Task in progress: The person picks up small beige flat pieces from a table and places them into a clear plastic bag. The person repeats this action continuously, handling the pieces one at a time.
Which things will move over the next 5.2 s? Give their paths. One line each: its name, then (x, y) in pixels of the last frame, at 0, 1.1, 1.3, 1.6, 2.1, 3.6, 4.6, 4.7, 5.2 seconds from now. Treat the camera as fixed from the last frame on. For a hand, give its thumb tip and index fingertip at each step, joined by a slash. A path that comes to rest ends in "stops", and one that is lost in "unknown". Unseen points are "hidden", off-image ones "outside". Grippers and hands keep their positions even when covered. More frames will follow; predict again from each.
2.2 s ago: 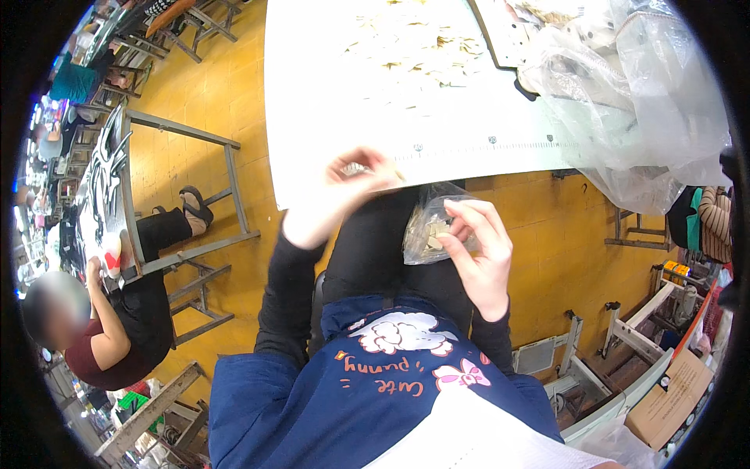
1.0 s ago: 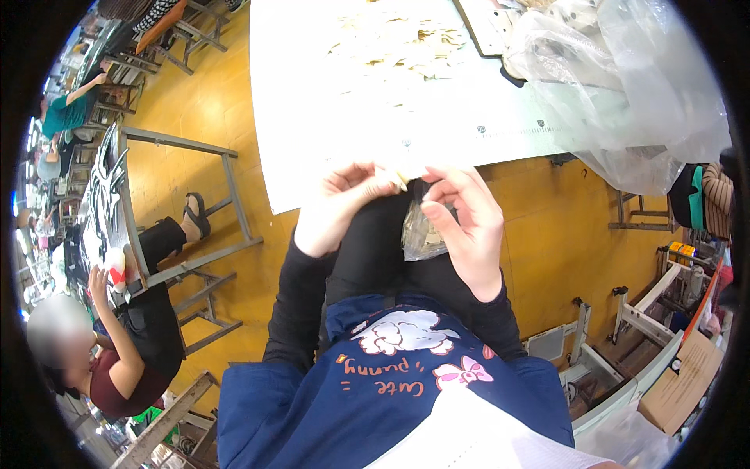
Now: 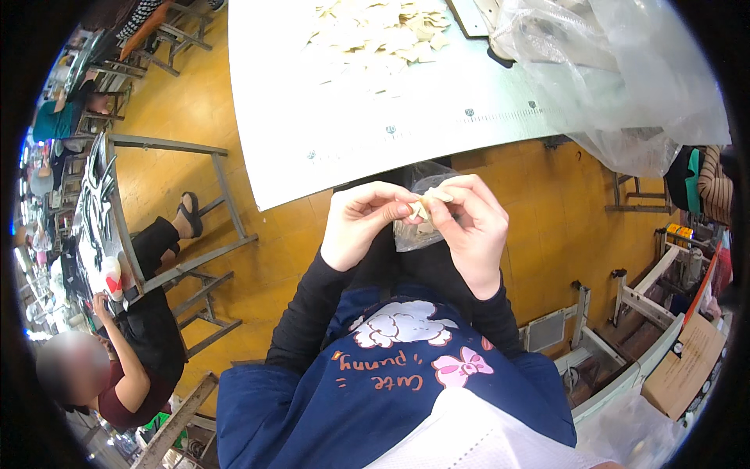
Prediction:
small clear plastic bag: (420, 223) (425, 206) (415, 210) (421, 214) stops
small beige flat piece: hidden hidden hidden (414, 74) (453, 169) (376, 120) hidden hidden hidden
bunch of small beige pieces: hidden hidden hidden hidden hidden (366, 104) (421, 193) (422, 202) (415, 202)
left hand: (401, 208)/(409, 197) (389, 216)/(402, 183) (383, 215)/(397, 182) (394, 223)/(404, 199) (373, 117)/(361, 90) (360, 109)/(360, 99) (401, 192)/(410, 177) (406, 201)/(412, 188) (407, 210)/(402, 181)
right hand: (435, 201)/(437, 193) (438, 227)/(438, 214) (434, 197)/(432, 176) (397, 90)/(416, 82) (455, 180)/(457, 174) (388, 117)/(389, 112) (440, 212)/(437, 198) (435, 204)/(429, 196) (443, 218)/(442, 204)

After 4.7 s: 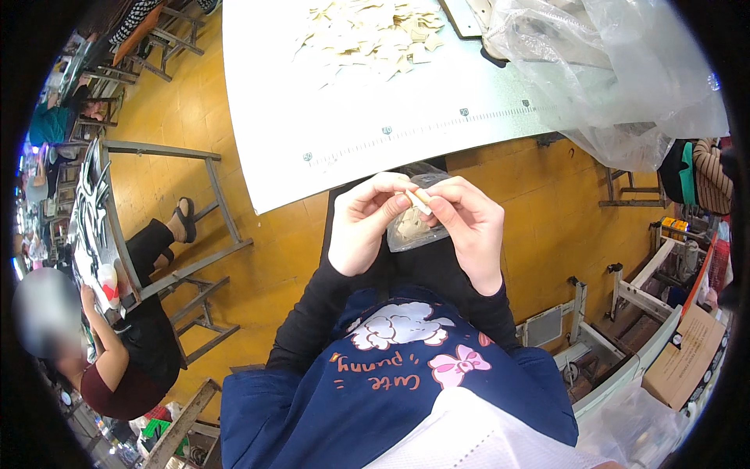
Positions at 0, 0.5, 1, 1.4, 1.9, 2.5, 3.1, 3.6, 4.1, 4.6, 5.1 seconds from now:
bunch of small beige pieces: (418, 202) (411, 202) (432, 219) hidden hidden hidden hidden hidden hidden hidden hidden
bunch of small beige pieces: hidden hidden hidden (401, 58) (324, 44) (323, 101) (383, 203) (413, 214) (420, 219) (420, 212) (408, 211)
left hand: (403, 201)/(408, 188) (404, 211)/(398, 182) (391, 169)/(393, 120) (391, 67)/(394, 42) (327, 51)/(322, 36) (309, 90)/(323, 79) (389, 200)/(399, 190) (410, 220)/(414, 204) (410, 226)/(407, 182) (408, 208)/(415, 185) (397, 194)/(393, 168)
right hand: (432, 203)/(426, 196) (439, 217)/(438, 204) (438, 221)/(439, 213) (450, 222)/(448, 206) (437, 224)/(434, 212) (436, 214)/(433, 199) (460, 194)/(450, 185) (417, 224)/(418, 201) (449, 208)/(449, 204) (429, 219)/(428, 210) (417, 227)/(414, 200)

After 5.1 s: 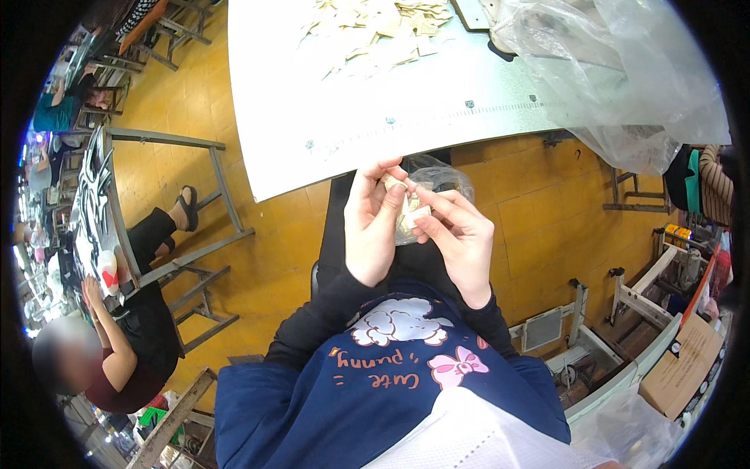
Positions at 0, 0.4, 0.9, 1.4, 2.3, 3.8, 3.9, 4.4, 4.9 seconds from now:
bunch of small beige pieces: (410, 203) (414, 196) (428, 198) (440, 208) hidden hidden hidden hidden hidden
bunch of small beige pieces: hidden hidden hidden hidden (349, 41) (403, 176) (408, 180) (367, 165) (415, 195)
left hand: (400, 185)/(396, 158) (414, 194)/(394, 164) (400, 189)/(393, 172) (406, 164)/(399, 128) (351, 45)/(346, 29) (394, 175)/(401, 156) (401, 182)/(405, 162) (359, 171)/(366, 148) (407, 196)/(418, 177)
right hand: (418, 219)/(417, 193) (426, 216)/(425, 211) (441, 213)/(444, 192) (440, 221)/(444, 210) (448, 223)/(447, 210) (419, 200)/(428, 192) (418, 200)/(429, 193) (435, 213)/(440, 203) (430, 213)/(439, 195)

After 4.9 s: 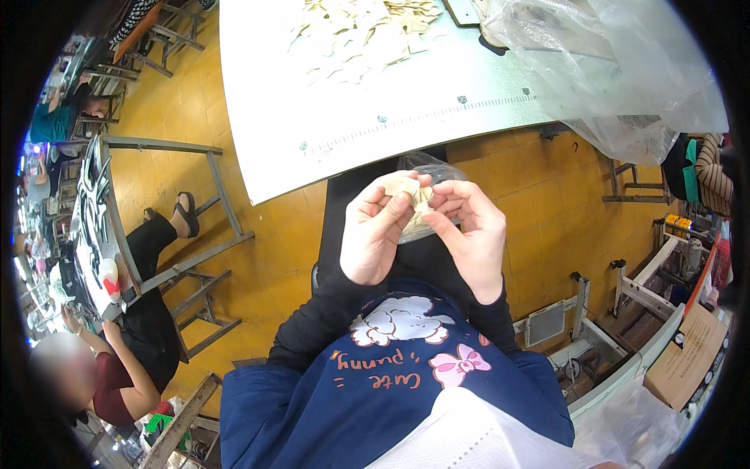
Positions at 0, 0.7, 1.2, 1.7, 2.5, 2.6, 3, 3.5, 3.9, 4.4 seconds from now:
small beige flat piece: hidden hidden hidden hidden (344, 80) (340, 77) (323, 86) (447, 199) (440, 209) hidden
left hand: (401, 194)/(412, 174) (396, 193)/(406, 175) (416, 211)/(420, 192) (394, 198)/(406, 172) (342, 73)/(326, 59) (341, 78)/(332, 67) (319, 75)/(315, 59) (430, 202)/(443, 186) (378, 72)/(366, 38) (338, 36)/(336, 20)
right hand: (425, 210)/(434, 192) (439, 205)/(444, 202) (429, 208)/(435, 199) (440, 212)/(443, 199) (451, 217)/(453, 199) (454, 216)/(454, 198) (443, 219)/(441, 202) (446, 207)/(454, 198) (443, 221)/(449, 203) (445, 222)/(449, 204)

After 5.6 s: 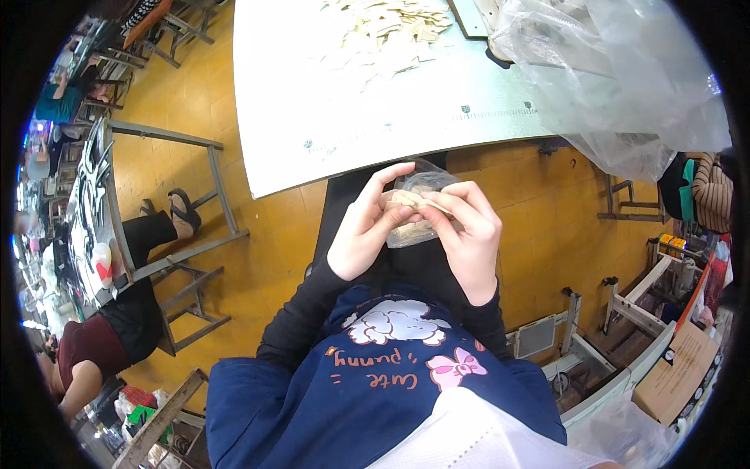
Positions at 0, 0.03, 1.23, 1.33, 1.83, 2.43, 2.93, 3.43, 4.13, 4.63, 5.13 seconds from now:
small beige flat piece: hidden hidden hidden hidden (344, 99) (407, 178) hidden hidden hidden hidden hidden
bunch of small beige pieces: hidden hidden hidden hidden hidden hidden (392, 62) (413, 58) (415, 173) (391, 160) (436, 195)
left hand: (406, 206)/(413, 171) (405, 206)/(413, 175) (399, 202)/(410, 187) (405, 209)/(418, 191) (342, 101)/(343, 98) (399, 185)/(393, 143) (398, 82)/(383, 48) (413, 64)/(405, 56) (408, 180)/(415, 170) (382, 162)/(399, 160) (409, 183)/(416, 179)
right hand: (428, 208)/(430, 196) (429, 208)/(431, 196) (426, 210)/(431, 200) (422, 213)/(425, 203) (443, 210)/(448, 198) (424, 208)/(431, 186) (433, 221)/(434, 198) (439, 221)/(438, 202) (430, 177)/(431, 169) (440, 204)/(440, 190) (437, 203)/(442, 194)

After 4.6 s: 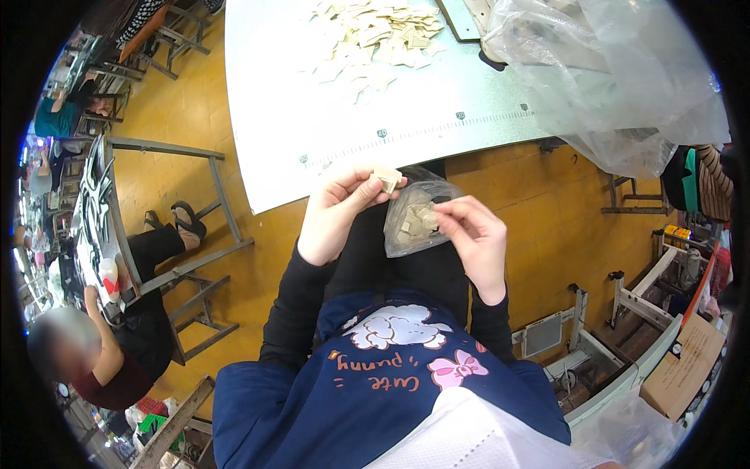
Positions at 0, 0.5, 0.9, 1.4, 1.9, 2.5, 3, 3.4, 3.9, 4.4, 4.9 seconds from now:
bunch of small beige pieces: (387, 178) (433, 210) hidden hidden hidden hidden hidden hidden hidden hidden hidden
small beige flat piece: hidden hidden (373, 77) (355, 89) (395, 106) hidden hidden hidden hidden hidden hidden
bunch of small beige pieces: hidden hidden hidden hidden hidden hidden (365, 73) (360, 74) (326, 107) (390, 191) (369, 182)
left hand: (377, 181)/(394, 177) (406, 200)/(413, 194) (387, 78)/(368, 71) (360, 95)/(353, 87) (389, 113)/(380, 86) (366, 105)/(349, 62) (363, 82)/(359, 57) (336, 83)/(352, 53) (325, 116)/(334, 103) (379, 188)/(382, 173) (366, 182)/(373, 170)
right hand: (438, 219)/(437, 205) (434, 218)/(439, 209) (442, 238)/(442, 217) (435, 227)/(432, 211) (431, 231)/(431, 212) (429, 227)/(435, 218) (438, 227)/(440, 210) (430, 237)/(427, 223) (422, 225)/(420, 209) (393, 202)/(401, 174) (432, 208)/(430, 201)

